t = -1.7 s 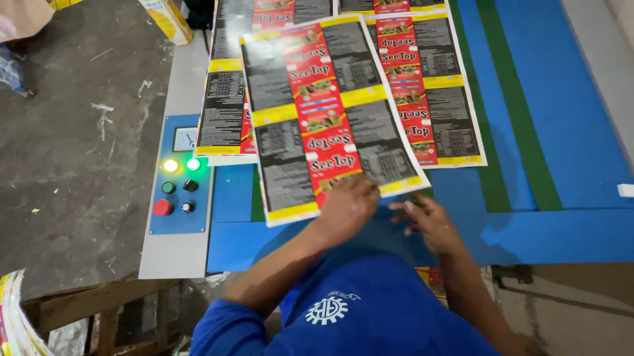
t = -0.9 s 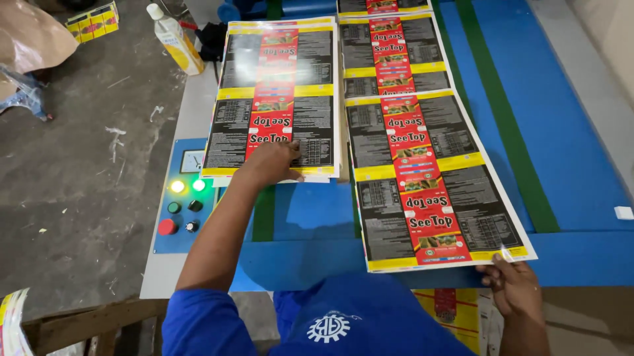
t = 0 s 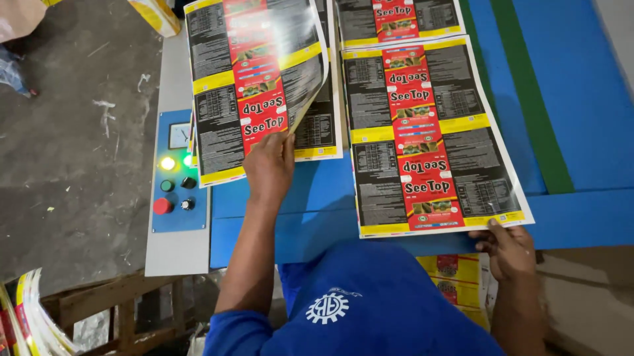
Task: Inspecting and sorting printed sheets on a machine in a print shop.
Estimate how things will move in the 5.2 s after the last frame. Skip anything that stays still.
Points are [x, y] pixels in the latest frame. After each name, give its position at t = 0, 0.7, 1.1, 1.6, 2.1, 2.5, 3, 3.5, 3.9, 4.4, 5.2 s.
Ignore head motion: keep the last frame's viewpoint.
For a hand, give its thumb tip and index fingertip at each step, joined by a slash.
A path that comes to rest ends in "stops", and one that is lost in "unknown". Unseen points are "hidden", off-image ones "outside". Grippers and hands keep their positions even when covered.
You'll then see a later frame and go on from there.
printed SeeTop sheet: [417, 130] [381, 19] [381, 19] [381, 19] [381, 19] [381, 19] [381, 19] hidden hidden hidden hidden
printed SeeTop sheet: [258, 71] [263, 88] [312, 118] [402, 125] [421, 139] [425, 136] [403, 117] [387, 11] stops
printed SeeTop sheet: [317, 131] [317, 131] [317, 131] [317, 131] [244, 68] [257, 79] [256, 91] [277, 94] [327, 108] [416, 125] [413, 131]
printed SeeTop sheet: hidden hidden hidden hidden [323, 153] [323, 153] [323, 153] [323, 153] [323, 153] [259, 73] [266, 79]
left hand: [291, 136]/[286, 137] [322, 158]/[320, 152] [380, 202]/[378, 186] [297, 172]/[288, 141] [259, 107]/[255, 112] [303, 150]/[297, 153] [304, 149]/[299, 150] [347, 176]/[346, 165] [348, 180]/[347, 167] [296, 169]/[291, 153] [293, 139]/[289, 144]
right hand: [492, 222]/[487, 216] [464, 191]/[465, 178] [407, 189]/[403, 184] [489, 207]/[487, 202] [502, 221]/[502, 219] [501, 222]/[500, 218] [472, 189]/[468, 186] [429, 193]/[425, 181] [427, 182]/[422, 178] [496, 211]/[493, 205] [488, 220]/[482, 216]

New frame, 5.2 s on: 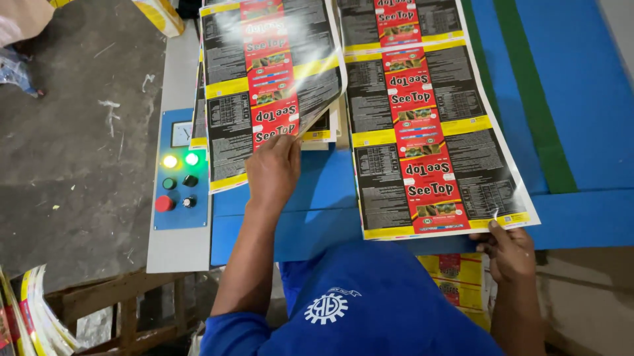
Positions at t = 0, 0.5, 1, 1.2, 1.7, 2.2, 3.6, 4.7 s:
printed SeeTop sheet: [418, 133] [410, 101] [404, 58] [404, 58] [404, 58] [404, 58] [404, 58] hidden
printed SeeTop sheet: [271, 79] [276, 84] [304, 102] [318, 108] [409, 123] [427, 135] outside outside
printed SeeTop sheet: [317, 127] [317, 127] [317, 127] [317, 127] [317, 127] [259, 47] [268, 41] [420, 127]
printed SeeTop sheet: hidden hidden hidden hidden hidden [302, 103] [302, 103] [261, 61]
left hand: [298, 140]/[293, 145] [303, 140]/[300, 138] [380, 194]/[380, 179] [380, 197]/[373, 176] [299, 152]/[291, 127] [275, 106]/[273, 106] [326, 142]/[328, 134] [295, 156]/[288, 146]
right hand: [493, 222]/[487, 219] [478, 182]/[471, 176] [411, 194]/[402, 183] [420, 187]/[412, 181] [496, 212]/[492, 206] [508, 224]/[505, 220] [434, 187]/[429, 175] [513, 214]/[513, 210]

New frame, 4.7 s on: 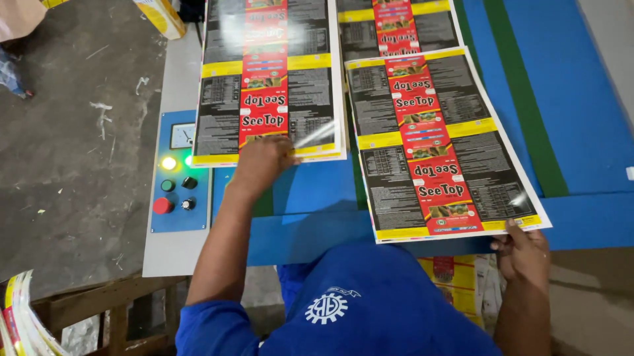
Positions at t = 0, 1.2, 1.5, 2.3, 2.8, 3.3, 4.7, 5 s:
printed SeeTop sheet: [423, 134] [399, 28] [399, 28] [399, 28] [399, 28] [399, 28] hidden hidden
printed SeeTop sheet: [265, 66] [284, 76] [318, 100] [417, 130] [427, 140] [419, 130] [154, 105] [154, 105]
printed SeeTop sheet: hidden [207, 118] [207, 118] [207, 118] [269, 70] [272, 71] [372, 124] [402, 143]
left hand: [297, 161]/[289, 150] [317, 155]/[315, 147] [381, 192]/[377, 185] [300, 168]/[292, 144] [285, 122]/[268, 125] [288, 147]/[285, 144] [187, 182]/[185, 185] [179, 201]/[161, 207]
right hand: [509, 220]/[509, 217] [477, 192]/[476, 181] [402, 195]/[394, 185] [502, 223]/[499, 216] [504, 232]/[501, 224] [487, 224]/[484, 218] [484, 206]/[487, 200] [504, 226]/[503, 217]

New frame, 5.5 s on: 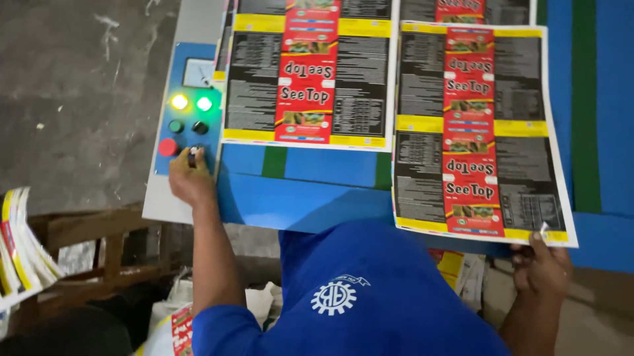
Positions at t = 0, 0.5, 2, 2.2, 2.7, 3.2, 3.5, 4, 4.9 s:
printed SeeTop sheet: [470, 127] [471, 120] outside outside outside outside hidden hidden hidden
printed SeeTop sheet: [311, 27] [311, 27] [471, 108] [496, 126] [515, 144] [528, 81] [549, 17] stops
printed SeeTop sheet: hidden hidden outside outside [317, 1] [336, 33] [346, 30] [390, 86] [471, 130]
printed SeeTop sheet: hidden hidden hidden hidden [248, 54] [248, 54] [248, 54] [248, 54] [323, 4]
black and silver control knob: [193, 153] [204, 166] stops
left hand: [203, 152]/[191, 152] [327, 158]/[316, 131] [348, 126]/[336, 93] [341, 122]/[330, 89] [324, 84]/[321, 86] [347, 127]/[341, 126] [354, 136]/[351, 133] [422, 201]/[424, 188] [338, 101]/[333, 98]
right hand: [535, 235]/[539, 229] [528, 222]/[527, 217] [510, 210]/[509, 203] [520, 224]/[520, 219] [517, 233]/[516, 227] [509, 161]/[504, 159] [504, 149]/[504, 141] [442, 189]/[434, 183] [518, 228]/[516, 221]

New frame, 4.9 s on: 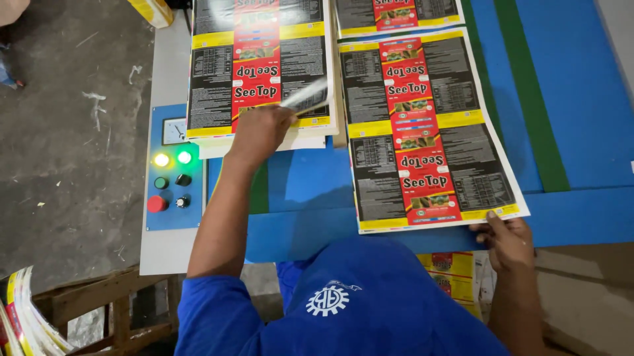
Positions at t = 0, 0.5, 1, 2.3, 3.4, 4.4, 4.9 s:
printed SeeTop sheet: [413, 125] [403, 78] [392, 25] [392, 25] hidden hidden hidden
printed SeeTop sheet: [257, 38] [256, 40] [287, 83] [413, 117] [380, 10] stops
printed SeeTop sheet: hidden [315, 108] [315, 108] [257, 39] [296, 91] [416, 126] [397, 82]
printed SeeTop sheet: hidden hidden hidden [310, 105] [310, 105] [252, 41] [250, 50]
left hand: [293, 119]/[289, 117] [288, 116]/[285, 118] [366, 185]/[364, 179] [283, 109]/[279, 111] [384, 193]/[377, 183] [277, 116]/[271, 118] [286, 121]/[281, 121]
right hand: [491, 212]/[488, 206] [473, 151]/[468, 147] [414, 178]/[409, 166] [485, 203]/[482, 199] [398, 175]/[390, 172] [492, 216]/[489, 209] [469, 159]/[464, 155]

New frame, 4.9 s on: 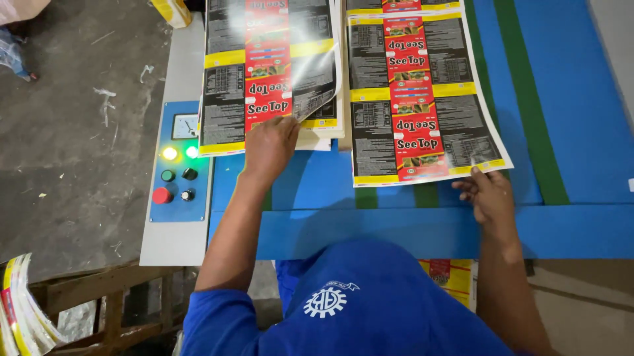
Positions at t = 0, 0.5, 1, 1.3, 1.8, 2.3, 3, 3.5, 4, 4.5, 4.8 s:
printed SeeTop sheet: [411, 93] [423, 21] [423, 21] [423, 21] [423, 21] hidden hidden hidden hidden hidden hidden
printed SeeTop sheet: [267, 55] [311, 98] [376, 114] [424, 125] [427, 131] [412, 78] [383, 6] [383, 6] [383, 6] [383, 6] hidden
printed SeeTop sheet: [323, 115] [323, 115] [323, 115] [323, 115] [264, 33] [278, 60] [337, 115] [424, 132] [421, 137] [411, 92] [406, 63]
printed SeeTop sheet: hidden hidden hidden hidden [312, 105] [312, 105] [312, 105] [263, 36] stops
left hand: [297, 125]/[292, 126] [377, 197]/[374, 190] [317, 141]/[310, 125] [298, 135]/[292, 116] [280, 106]/[276, 112] [309, 140]/[303, 144] [355, 184]/[357, 174] [294, 126]/[291, 116] [288, 117]/[286, 118] [283, 99]/[274, 104] [278, 107]/[268, 104]
right hand: [476, 170]/[471, 166] [410, 197]/[404, 186] [467, 201]/[462, 197] [505, 219]/[502, 215] [500, 225]/[496, 220] [476, 169]/[473, 163] [427, 199]/[421, 195] [499, 227]/[497, 222] [491, 229]/[487, 225] [469, 166]/[464, 162] [468, 178]/[472, 166]

